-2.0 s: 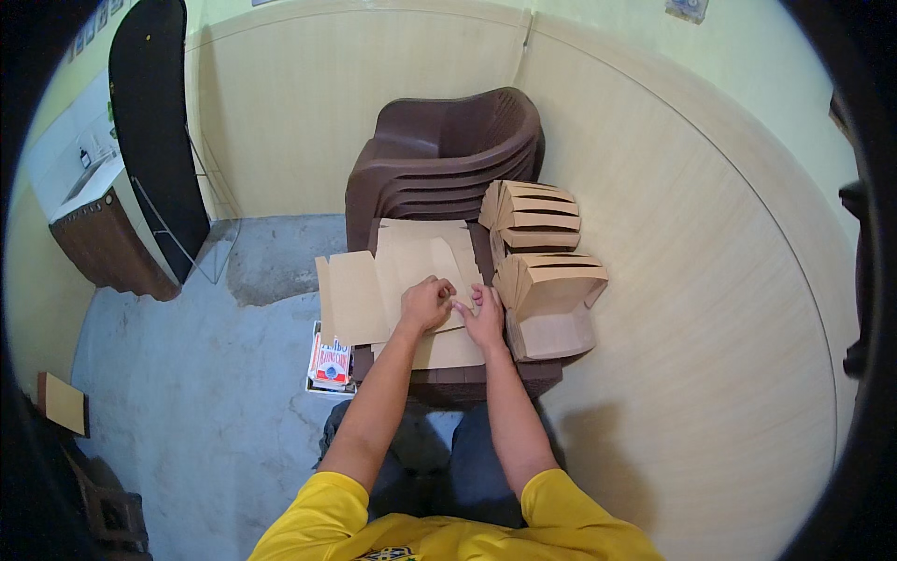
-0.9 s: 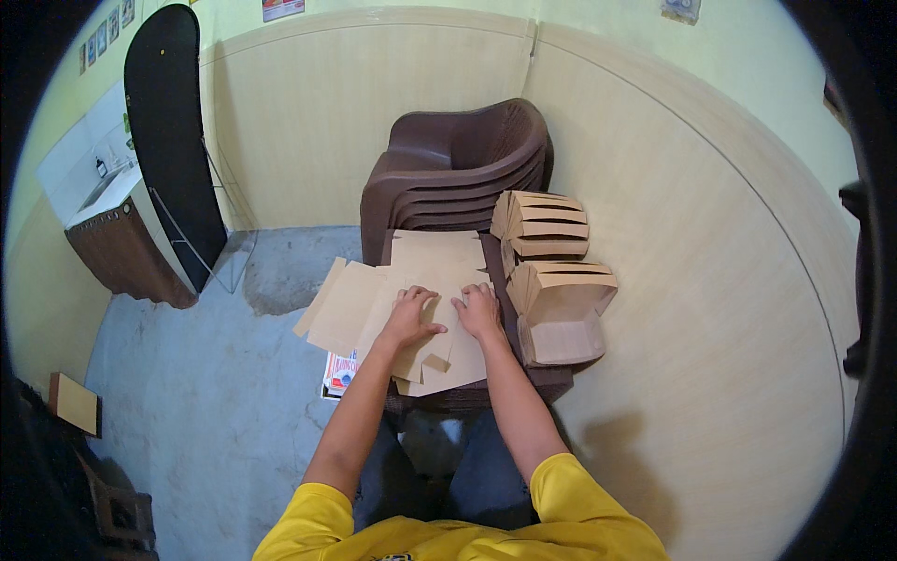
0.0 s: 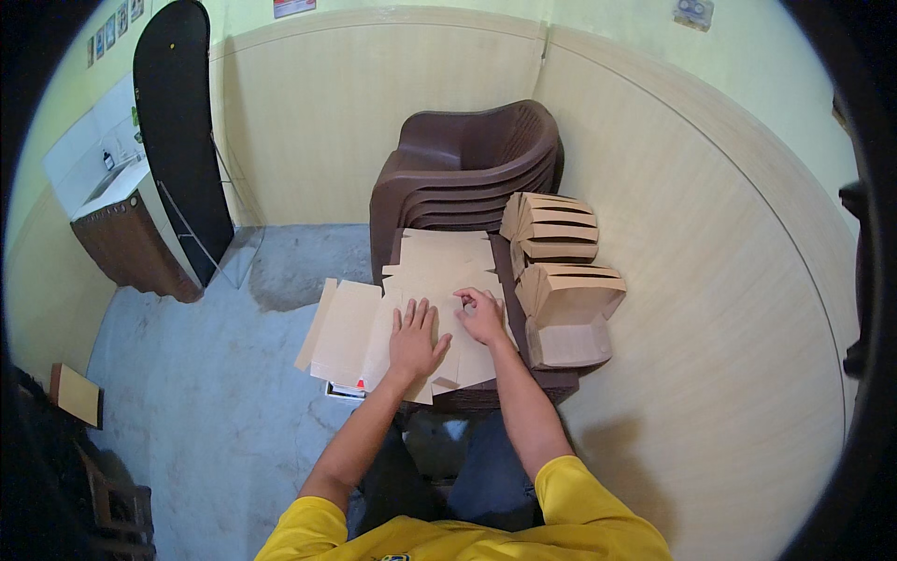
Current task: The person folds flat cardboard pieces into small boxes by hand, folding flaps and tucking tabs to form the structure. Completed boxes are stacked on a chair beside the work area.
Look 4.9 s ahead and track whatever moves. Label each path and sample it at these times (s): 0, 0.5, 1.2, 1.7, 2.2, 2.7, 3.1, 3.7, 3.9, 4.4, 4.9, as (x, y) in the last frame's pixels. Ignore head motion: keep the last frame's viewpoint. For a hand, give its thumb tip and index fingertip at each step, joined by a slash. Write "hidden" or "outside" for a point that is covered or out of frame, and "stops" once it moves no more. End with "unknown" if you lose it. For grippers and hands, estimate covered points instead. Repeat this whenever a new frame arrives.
brown die-cut cardboard box blank: (378, 338) (393, 289) (404, 286) (404, 286) (422, 283) (423, 284) (422, 286) (423, 285) (422, 286) (418, 298) (419, 299)
left hand: (449, 336)/(432, 307) (446, 315)/(447, 290) (445, 315)/(457, 308) (446, 314)/(453, 301) (445, 315)/(451, 303) (440, 305)/(439, 280) (446, 310)/(446, 303) (444, 310)/(446, 300) (444, 306)/(444, 290) (447, 305)/(450, 287) (445, 307)/(447, 299)
right hand: (457, 314)/(460, 299) (468, 305)/(472, 297) (475, 321)/(467, 301) (482, 312)/(478, 306) (474, 307)/(482, 301) (457, 300)/(453, 294) (454, 324)/(462, 321) (458, 288)/(468, 289) (468, 285)/(474, 281) (466, 290)/(466, 282) (469, 317)/(457, 303)

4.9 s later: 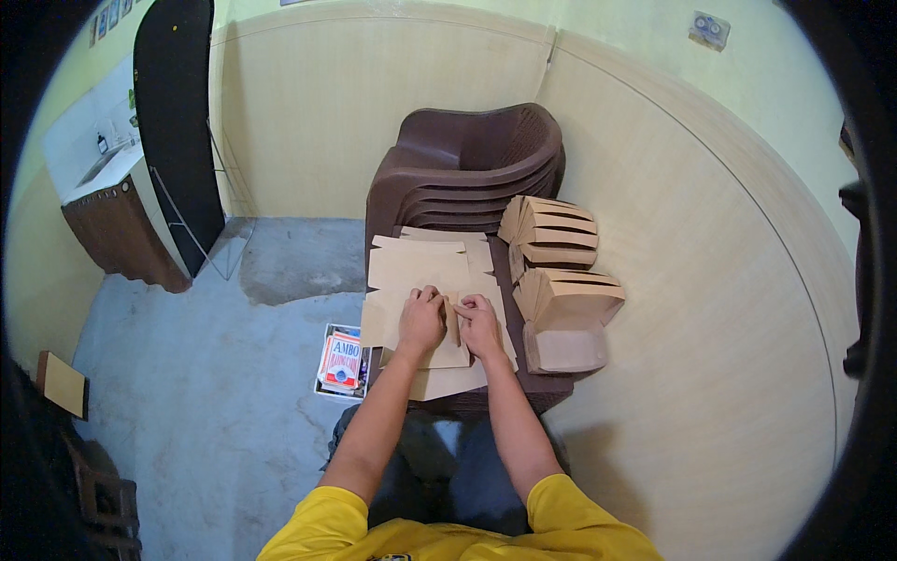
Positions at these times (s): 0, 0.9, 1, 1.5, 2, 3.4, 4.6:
brown die-cut cardboard box blank: (415, 299) (418, 298) (417, 296) (422, 327) stops
left hand: (441, 307)/(444, 300) (443, 309)/(445, 301) (439, 306)/(441, 296) (442, 310)/(448, 299) (450, 311)/(457, 292) (455, 307)/(453, 284) (452, 294)/(450, 272)
right hand: (465, 318)/(453, 304) (471, 318)/(459, 284) (472, 318)/(464, 280) (467, 311)/(483, 300) (464, 298)/(475, 292) (462, 274)/(473, 272) (463, 273)/(471, 267)

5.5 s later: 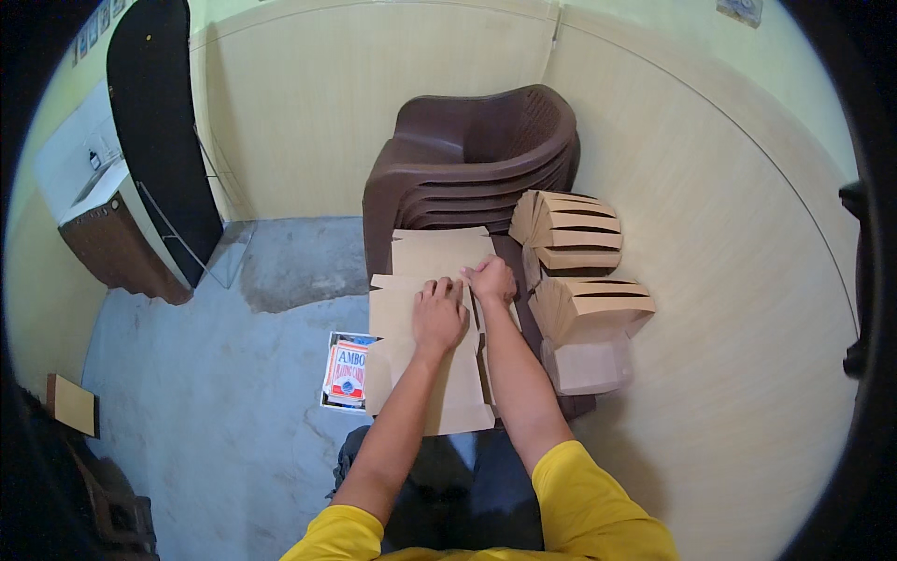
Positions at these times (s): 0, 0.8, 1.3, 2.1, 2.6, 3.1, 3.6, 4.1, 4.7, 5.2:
brown die-cut cardboard box blank: (426, 348) (432, 338) (432, 338) (421, 321) (434, 326) (431, 319) (428, 318) stops
left hand: (460, 307)/(456, 279) (467, 297)/(467, 275) (463, 295)/(453, 281) (370, 330)/(334, 310) (420, 377)/(392, 350) (454, 371)/(441, 349) (446, 347)/(440, 345) (453, 348)/(442, 338) (439, 350)/(429, 322) (435, 336)/(427, 326)
right hand: (462, 271)/(479, 274) (492, 287)/(489, 283) (474, 310)/(478, 293) (473, 310)/(478, 290) (477, 370)/(474, 354) (468, 324)/(480, 306) (466, 329)/(483, 326) (459, 335)/(480, 321) (466, 335)/(499, 295) (477, 324)/(494, 294)

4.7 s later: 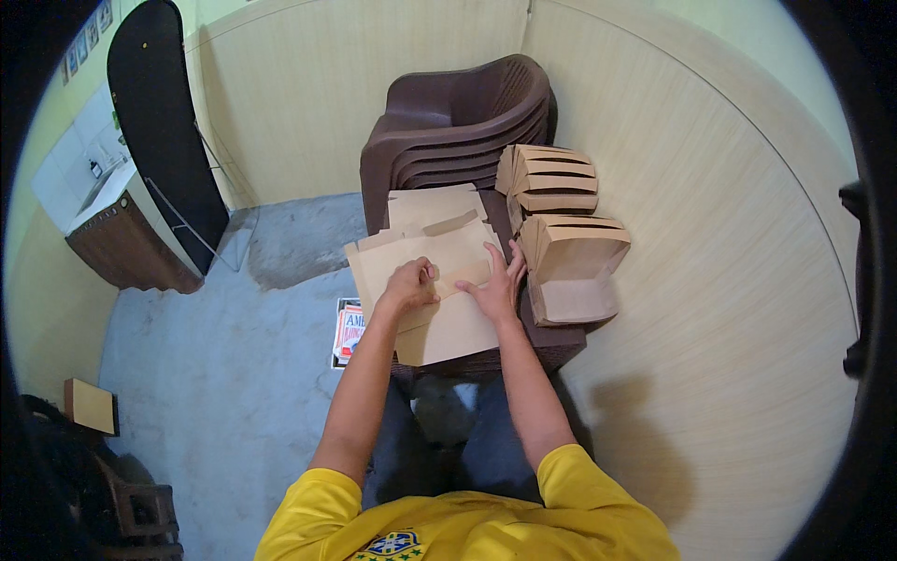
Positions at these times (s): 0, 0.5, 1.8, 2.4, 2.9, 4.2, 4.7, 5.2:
brown die-cut cardboard box blank: (423, 269) (419, 267) (409, 255) (404, 261) (405, 260) (405, 266) stops
left hand: (436, 301)/(425, 276) (431, 288)/(424, 279) (435, 284)/(435, 274) (439, 278)/(441, 264) (439, 283)/(441, 263) (453, 298)/(453, 287) (454, 300)/(454, 287) (453, 307)/(453, 289)
right hand: (459, 283)/(486, 244) (469, 273)/(481, 243) (453, 286)/(449, 271) (445, 297)/(451, 268) (439, 288)/(451, 258) (468, 311)/(479, 285) (458, 326)/(462, 300) (461, 305)/(474, 299)

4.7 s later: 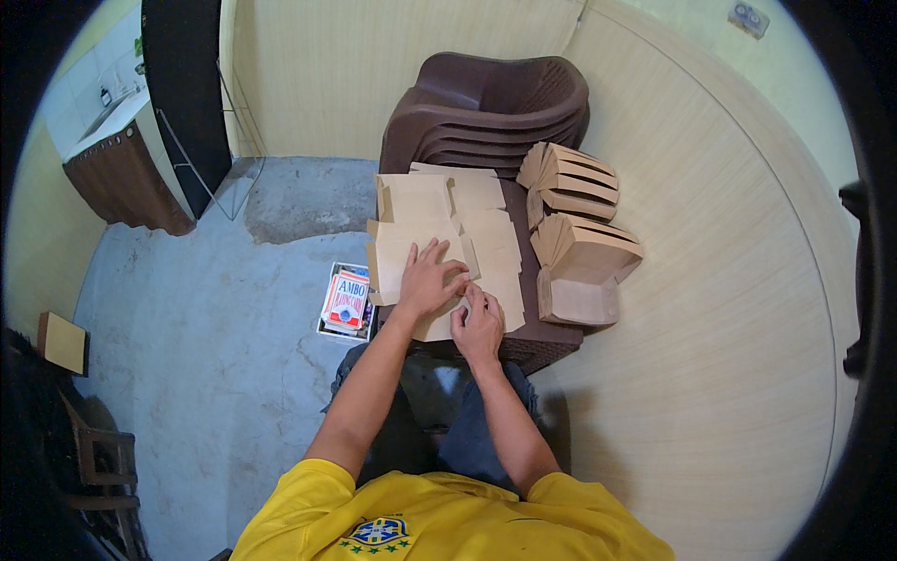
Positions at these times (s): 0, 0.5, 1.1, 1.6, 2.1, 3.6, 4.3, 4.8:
brown die-cut cardboard box blank: (419, 240) (418, 241) (436, 266) (420, 247) (450, 241) (452, 239) (451, 237) (439, 238)
left hand: (463, 282)/(464, 269) (460, 288)/(463, 271) (451, 267)/(426, 254) (412, 261)/(435, 249) (464, 299)/(473, 273) (468, 276)/(470, 270) stops
right hand: (463, 308)/(472, 283) (468, 288)/(481, 284) (507, 267)/(523, 255) (483, 303)/(481, 288) (485, 308)/(496, 291) (485, 273)/(493, 262) (482, 274)/(490, 268) (480, 276)/(482, 268)

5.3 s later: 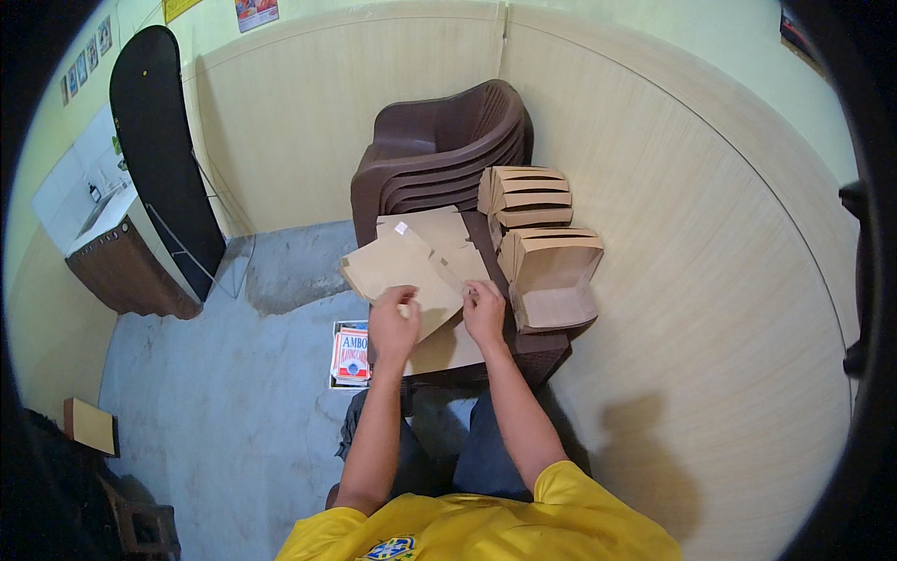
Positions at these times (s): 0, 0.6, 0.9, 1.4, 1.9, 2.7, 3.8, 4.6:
brown die-cut cardboard box blank: (408, 280) (402, 277) (405, 279) (426, 261) (416, 268) (415, 265) (470, 276) (471, 278)
left hand: (408, 302)/(411, 289) (402, 322)/(398, 314) (402, 332)/(381, 312) (419, 331)/(393, 311) (425, 325)/(401, 311) (429, 334)/(418, 329) (419, 335)/(411, 335) (417, 339)/(406, 324)
right hand: (467, 296)/(468, 281) (428, 340)/(432, 335) (428, 330)/(430, 321) (432, 326)/(431, 316) (432, 327)/(432, 314) (439, 334)/(433, 320) (425, 334)/(428, 328) (425, 334)/(423, 329)

